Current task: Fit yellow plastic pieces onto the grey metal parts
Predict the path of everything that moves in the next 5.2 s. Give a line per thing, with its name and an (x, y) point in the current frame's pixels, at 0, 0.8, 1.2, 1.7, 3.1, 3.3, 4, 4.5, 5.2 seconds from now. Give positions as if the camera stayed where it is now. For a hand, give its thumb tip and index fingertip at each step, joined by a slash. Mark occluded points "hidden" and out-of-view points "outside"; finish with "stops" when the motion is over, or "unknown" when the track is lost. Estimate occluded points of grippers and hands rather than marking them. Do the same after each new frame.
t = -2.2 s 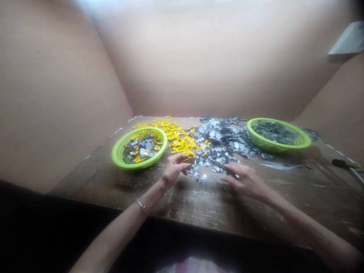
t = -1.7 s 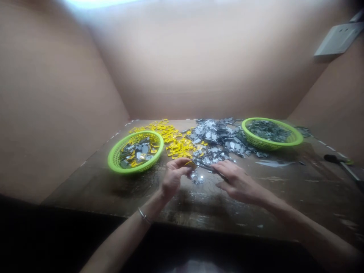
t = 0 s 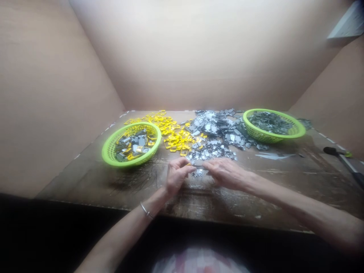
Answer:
dark-handled pliers: (204, 167) (240, 153) (247, 154) (245, 154) (254, 162) stops
grey metal plate: hidden hidden hidden (210, 138) (207, 149) (207, 150) (205, 152) (196, 146) (195, 146)
right hand: (216, 172)/(206, 171) (235, 158)/(236, 158) (246, 159)/(252, 159) (246, 160)/(253, 161) (215, 147)/(215, 155) (214, 148)/(215, 156) (207, 153)/(210, 159) (210, 146)/(210, 147) (208, 144)/(209, 145)

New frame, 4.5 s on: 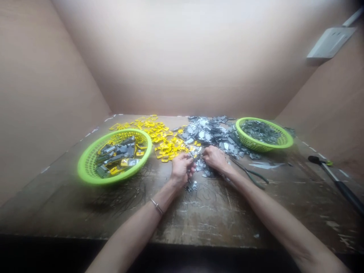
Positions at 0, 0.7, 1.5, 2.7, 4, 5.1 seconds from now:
grey metal plate: (191, 157) (190, 157) (191, 156) (193, 158) (198, 160) (191, 167)
left hand: (195, 159)/(191, 158) (194, 160)/(191, 156) (194, 159)/(191, 154) (196, 160)/(194, 155) (200, 164)/(200, 164) (192, 160)/(190, 162)
right hand: (205, 156)/(205, 156) (203, 154)/(204, 154) (204, 152)/(201, 151) (201, 164)/(196, 162) (205, 163)/(204, 163) (197, 167)/(196, 165)

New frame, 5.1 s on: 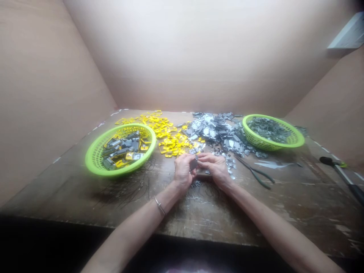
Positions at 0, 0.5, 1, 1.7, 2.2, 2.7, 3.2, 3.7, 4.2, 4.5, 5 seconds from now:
grey metal plate: (194, 163) (194, 163) (194, 160) (202, 157) (203, 162) (201, 157) (170, 144) (180, 150) (181, 153) (184, 155) (197, 158)
left hand: (195, 156)/(194, 158) (196, 153)/(195, 157) (196, 152)/(194, 152) (205, 162)/(203, 165) (206, 159)/(207, 161) (203, 156)/(205, 153) (171, 138)/(169, 141) (181, 145)/(180, 147) (183, 146)/(182, 148) (188, 149)/(185, 148) (200, 160)/(196, 154)
right hand: (200, 163)/(199, 161) (201, 165)/(196, 160) (201, 162)/(200, 154) (209, 157)/(204, 157) (206, 157)/(206, 159) (204, 153)/(202, 154) (204, 157)/(202, 157) (195, 159)/(195, 162) (195, 165)/(194, 165) (198, 161)/(196, 161) (202, 163)/(202, 164)

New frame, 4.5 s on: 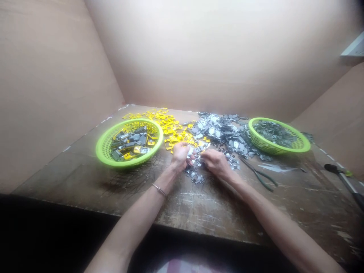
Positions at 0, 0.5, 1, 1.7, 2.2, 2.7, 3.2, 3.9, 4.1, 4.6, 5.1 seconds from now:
grey metal plate: (190, 152) (203, 155) (203, 156) (207, 157) (206, 157) (202, 160) (202, 160) (204, 163) (203, 165) (194, 157) (196, 153)
left hand: (194, 146)/(191, 145) (206, 158)/(202, 152) (206, 158)/(203, 151) (210, 163)/(207, 158) (208, 162)/(207, 157) (204, 153)/(204, 153) (205, 152)/(205, 153) (208, 154)/(209, 157) (208, 154)/(209, 161) (194, 145)/(197, 152) (194, 146)/(197, 148)
right hand: (203, 158)/(201, 159) (208, 161)/(207, 162) (212, 162)/(209, 160) (212, 161)/(211, 160) (211, 161)/(210, 162) (208, 160)/(208, 158) (211, 159)/(207, 157) (213, 160)/(211, 158) (212, 163)/(209, 165) (212, 149)/(205, 146) (202, 151)/(204, 154)

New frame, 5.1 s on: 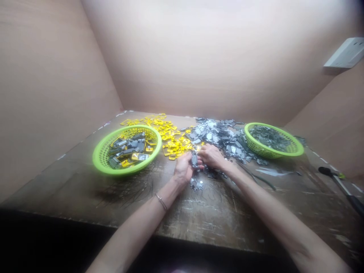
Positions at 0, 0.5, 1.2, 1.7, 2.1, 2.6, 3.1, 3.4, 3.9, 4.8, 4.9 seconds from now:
grey metal plate: (194, 159) (195, 159) (180, 145) (187, 153) (191, 155) (202, 160) (198, 160) (196, 157) stops
yellow plastic piece: hidden hidden hidden (194, 150) (203, 149) (206, 156) (202, 159) (203, 156) (203, 156) stops
left hand: (193, 152)/(196, 154) (195, 150)/(199, 154) (182, 143)/(182, 143) (188, 147)/(188, 148) (195, 152)/(194, 152) (202, 158)/(203, 158) (201, 158)/(201, 158) (200, 156)/(199, 156) (202, 157)/(201, 155) (200, 157)/(198, 153) (200, 157)/(198, 153)
right hand: (201, 156)/(202, 159) (201, 154)/(200, 155) (201, 154)/(199, 153) (196, 153)/(196, 153) (204, 151)/(203, 149) (208, 157)/(207, 154) (205, 165)/(200, 164) (208, 160)/(204, 157) (207, 156)/(204, 155) (205, 156)/(203, 153) (204, 155)/(203, 153)

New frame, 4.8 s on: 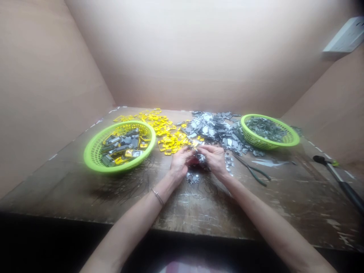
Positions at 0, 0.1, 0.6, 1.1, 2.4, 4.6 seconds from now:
left hand: (195, 151)/(194, 148) (195, 151)/(193, 147) (195, 151)/(193, 149) (195, 151)/(193, 148) (194, 154)/(194, 151) (196, 160)/(198, 157)
right hand: (200, 150)/(198, 147) (199, 149)/(198, 147) (199, 151)/(197, 149) (199, 152)/(196, 150) (192, 157)/(191, 149) (196, 159)/(196, 158)

